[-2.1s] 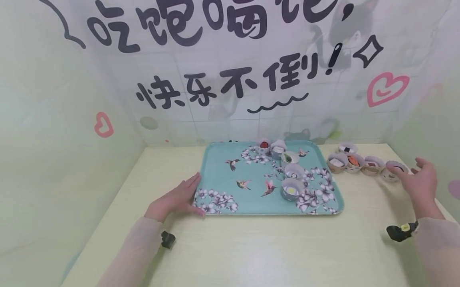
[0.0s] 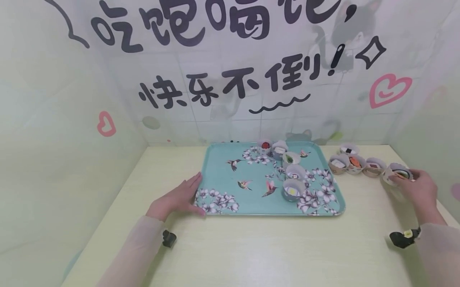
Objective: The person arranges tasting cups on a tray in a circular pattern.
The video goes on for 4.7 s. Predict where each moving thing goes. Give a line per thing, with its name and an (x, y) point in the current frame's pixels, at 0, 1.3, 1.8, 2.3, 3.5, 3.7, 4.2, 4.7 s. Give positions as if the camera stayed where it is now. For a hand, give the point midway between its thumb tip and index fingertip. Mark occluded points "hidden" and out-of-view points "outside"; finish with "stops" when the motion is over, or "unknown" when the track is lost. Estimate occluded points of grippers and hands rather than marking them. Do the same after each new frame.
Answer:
paper cup with black seaweed hand roll: (397, 175) (376, 175) (365, 175) (350, 175) (304, 176) (297, 177) (281, 181) (274, 186)
right hand: (396, 173) (372, 175) (360, 175) (344, 175) (299, 175) (292, 176) (275, 180) (268, 185)

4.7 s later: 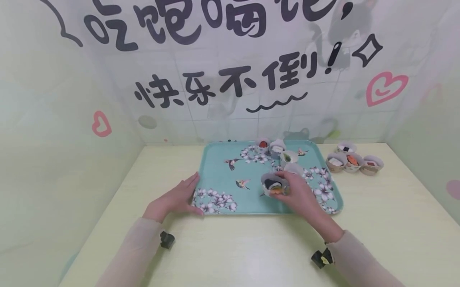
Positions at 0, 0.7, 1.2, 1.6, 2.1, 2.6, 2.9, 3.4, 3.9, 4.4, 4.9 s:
right hand: (266, 184) (268, 191) (276, 190) (289, 182) (311, 169) (332, 159) (344, 156) (360, 153) (370, 154) (372, 158) (369, 161)

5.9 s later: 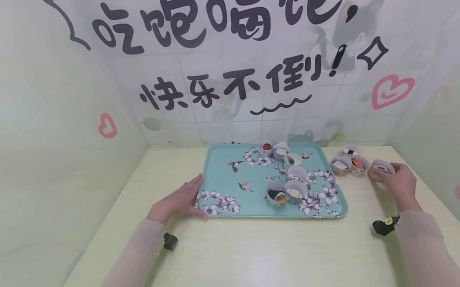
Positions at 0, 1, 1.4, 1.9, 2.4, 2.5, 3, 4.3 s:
paper cup with red-centered square sushi: (381, 170) (381, 165) (366, 161) (340, 160) (315, 160) (311, 160) (289, 164) (257, 185)
right hand: (378, 166) (376, 160) (360, 158) (332, 156) (307, 156) (303, 157) (281, 160) (248, 182)

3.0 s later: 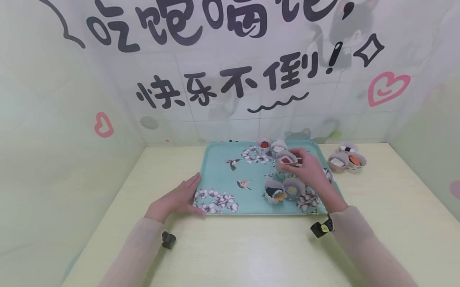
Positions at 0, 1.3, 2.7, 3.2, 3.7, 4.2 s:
paper cup with red-centered square sushi: (287, 162) (255, 183) stops
right hand: (279, 158) (246, 180) (270, 167) (295, 158) (327, 147) (348, 144)

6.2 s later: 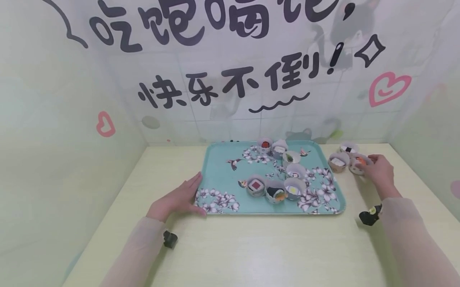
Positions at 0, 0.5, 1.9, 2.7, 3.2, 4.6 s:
paper cup with orange salmon sushi: (361, 163) (366, 161) (312, 154) (277, 156) (261, 162) (252, 171)
right hand: (359, 160) (363, 157) (305, 151) (269, 153) (253, 158) (245, 164)

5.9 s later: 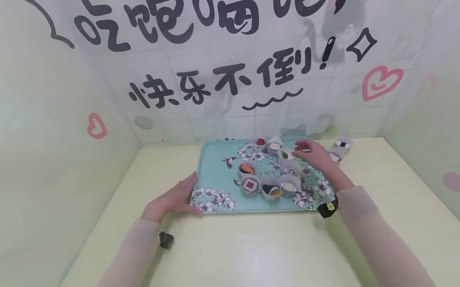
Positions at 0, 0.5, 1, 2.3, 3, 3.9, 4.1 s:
brown paper cup with white sushi: (335, 155) (335, 155) (335, 155) (333, 156) (336, 157) (327, 146) (316, 145)
right hand: (286, 148) (311, 144) (330, 142) (327, 154) (333, 154) (322, 143) (312, 143)

